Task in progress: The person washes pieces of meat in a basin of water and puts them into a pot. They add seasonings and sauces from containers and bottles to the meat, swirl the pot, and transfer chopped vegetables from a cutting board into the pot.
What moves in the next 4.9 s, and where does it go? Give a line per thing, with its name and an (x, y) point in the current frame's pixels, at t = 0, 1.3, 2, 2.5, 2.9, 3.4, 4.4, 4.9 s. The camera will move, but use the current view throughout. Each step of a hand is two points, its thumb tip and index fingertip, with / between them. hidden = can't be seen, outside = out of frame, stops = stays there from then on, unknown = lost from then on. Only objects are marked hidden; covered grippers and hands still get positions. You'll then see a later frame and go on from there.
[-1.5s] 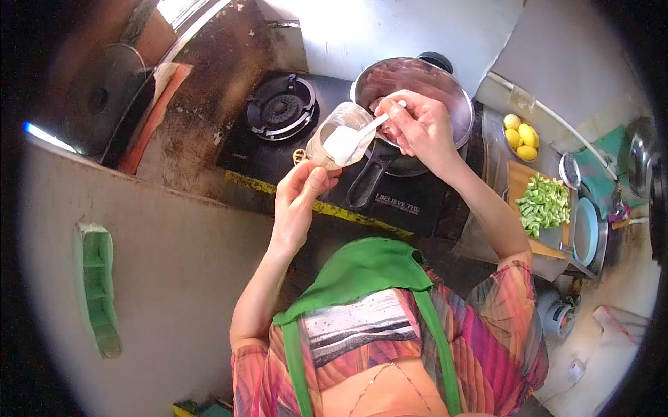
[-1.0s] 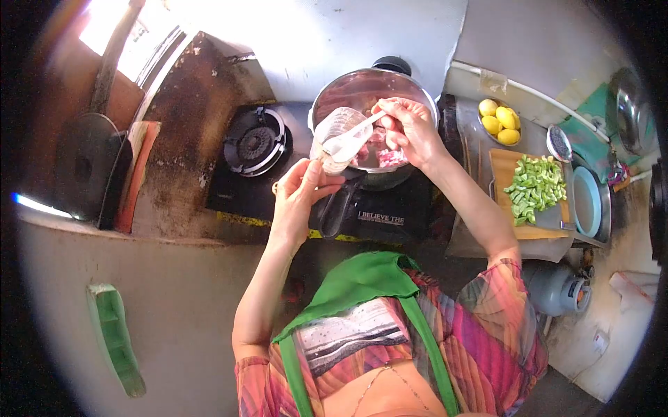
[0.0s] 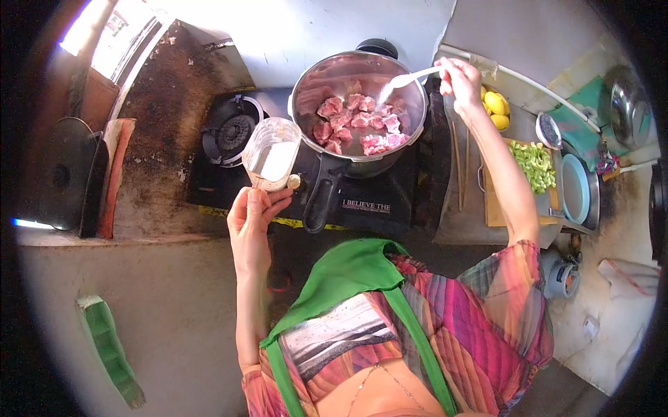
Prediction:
clear plastic salt container: (271, 153) (326, 150) (284, 152) (274, 166) (286, 157) (275, 166) (255, 179) (138, 297)
white plastic spoon: (410, 77) (348, 146) (354, 82) (415, 80) (367, 102) (407, 104) (248, 214) (132, 329)
left hand: (252, 188)/(269, 200) (303, 174)/(312, 190) (267, 182)/(279, 198) (254, 195)/(268, 211) (263, 189)/(278, 204) (256, 200)/(273, 207) (240, 224)/(256, 229) (139, 350)/(153, 345)
right hand: (444, 59)/(437, 65) (367, 116)/(360, 130) (393, 63)/(384, 67) (443, 66)/(438, 69) (400, 81)/(392, 84) (430, 81)/(424, 86) (278, 224)/(250, 212) (309, 254)/(300, 253)

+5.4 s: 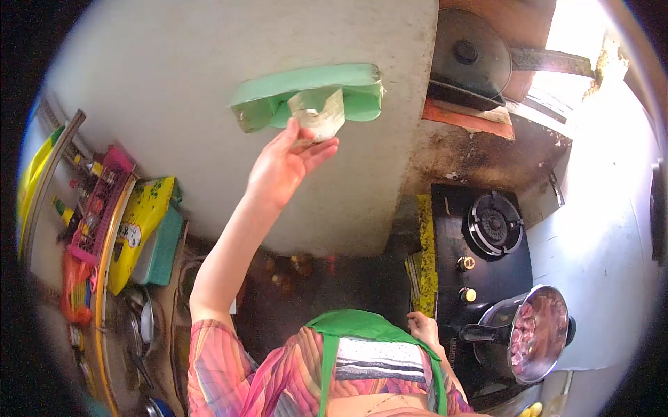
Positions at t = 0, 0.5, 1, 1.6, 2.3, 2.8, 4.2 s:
clear plastic salt container: (317, 113) (271, 53) stops
yellow-capped bottle of amber cooking wine: (101, 172) (101, 172) (101, 172) (101, 172) (101, 172) (96, 157) (477, 349)
left hand: (290, 120)/(307, 136) (296, 108)/(301, 115) (258, 323)/(259, 328) (199, 363)/(211, 362) (190, 338)/(199, 341) (196, 341)/(203, 343) (445, 375)/(454, 359)
right hand: (411, 321)/(410, 315) (396, 336)/(395, 331) (331, 314)/(331, 315) (157, 263)/(156, 261) (91, 158)/(97, 146) (83, 155)/(88, 148) (452, 345)/(462, 342)

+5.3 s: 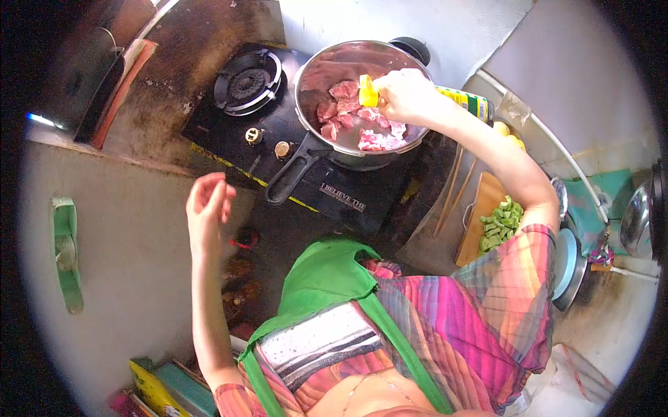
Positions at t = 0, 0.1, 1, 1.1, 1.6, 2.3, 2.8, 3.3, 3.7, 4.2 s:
yellow-capped bottle of amber cooking wine: (433, 102) (425, 94) (438, 114) (425, 103) (452, 77) (414, 79) (456, 93) (446, 73) (416, 81) (190, 283)
left hand: (222, 182)/(223, 176) (220, 209)/(221, 205) (241, 248)/(242, 247) (240, 250)/(240, 249) (238, 266)/(240, 266) (239, 255)/(240, 255) (239, 270)/(241, 270) (232, 255)/(234, 254) (233, 272)/(235, 270) (158, 317)/(160, 295)
right hand: (383, 107)/(384, 98) (376, 96)/(377, 88) (386, 118)/(388, 109) (366, 115)/(369, 103) (403, 71)/(405, 63) (363, 82)/(363, 73) (403, 91)/(405, 83) (387, 67)/(389, 60) (366, 56)/(376, 59) (165, 299)/(164, 290)

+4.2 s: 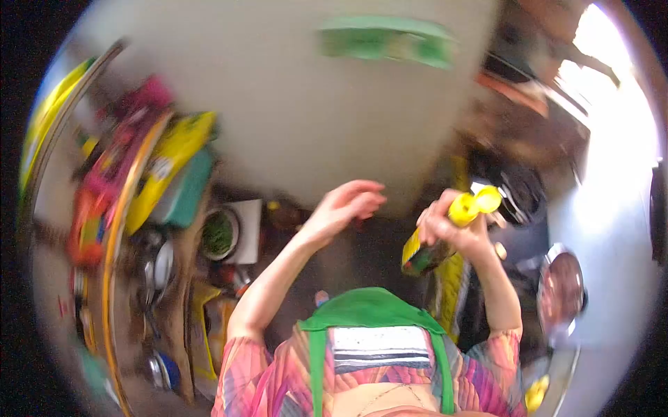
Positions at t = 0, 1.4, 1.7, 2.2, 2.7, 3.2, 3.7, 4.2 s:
yellow-capped bottle of amber cooking wine: (436, 238) (123, 21) (133, 52) (135, 61) (126, 57) stops
left hand: (371, 196)/(380, 187) (180, 243)/(184, 241) (195, 288)/(199, 288) (209, 312)/(213, 311) (221, 311)/(223, 310) (210, 299)/(213, 298) (202, 316)/(208, 316) (200, 318)/(204, 317)
right hand: (427, 221)/(435, 219) (118, 14)/(120, 14) (117, 44)/(124, 43) (120, 59)/(126, 48) (126, 50)/(124, 41) (103, 91)/(107, 61) (104, 85)/(106, 57) (70, 98)/(76, 94)

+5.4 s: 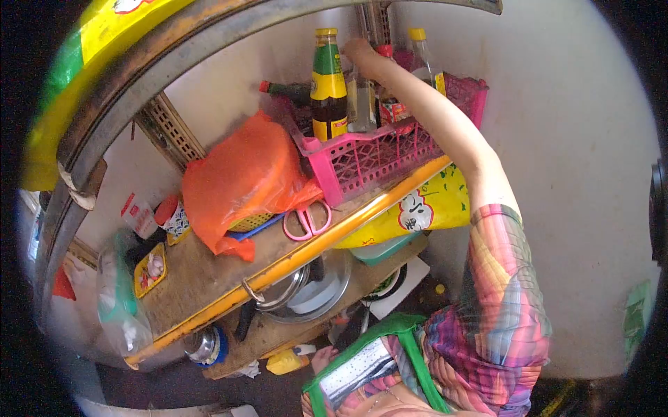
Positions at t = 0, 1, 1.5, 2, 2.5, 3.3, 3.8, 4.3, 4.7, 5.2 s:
red-capped clear vinegar bottle: (361, 96) (363, 89) (368, 90) (435, 85) (520, 269) (553, 408) hidden hidden hidden hidden
right hand: (345, 59)/(337, 52) (342, 53)/(348, 53) (349, 68)/(354, 62) (435, 60)/(445, 61) (554, 266)/(555, 267) outside unknown

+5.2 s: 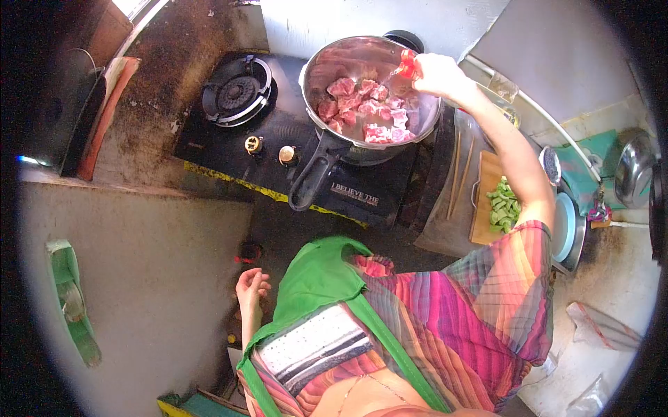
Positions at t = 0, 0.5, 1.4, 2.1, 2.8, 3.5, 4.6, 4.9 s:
red-capped clear vinegar bottle: (464, 91) (465, 107) outside outside outside outside hidden hidden
left hand: (258, 271)/(258, 269) (264, 273)/(264, 271) outside outside outside (327, 415)/(328, 412) (284, 388)/(288, 381) (286, 349)/(289, 346)
right hand: (418, 79)/(420, 70) (428, 92)/(433, 83) outside outside unknown

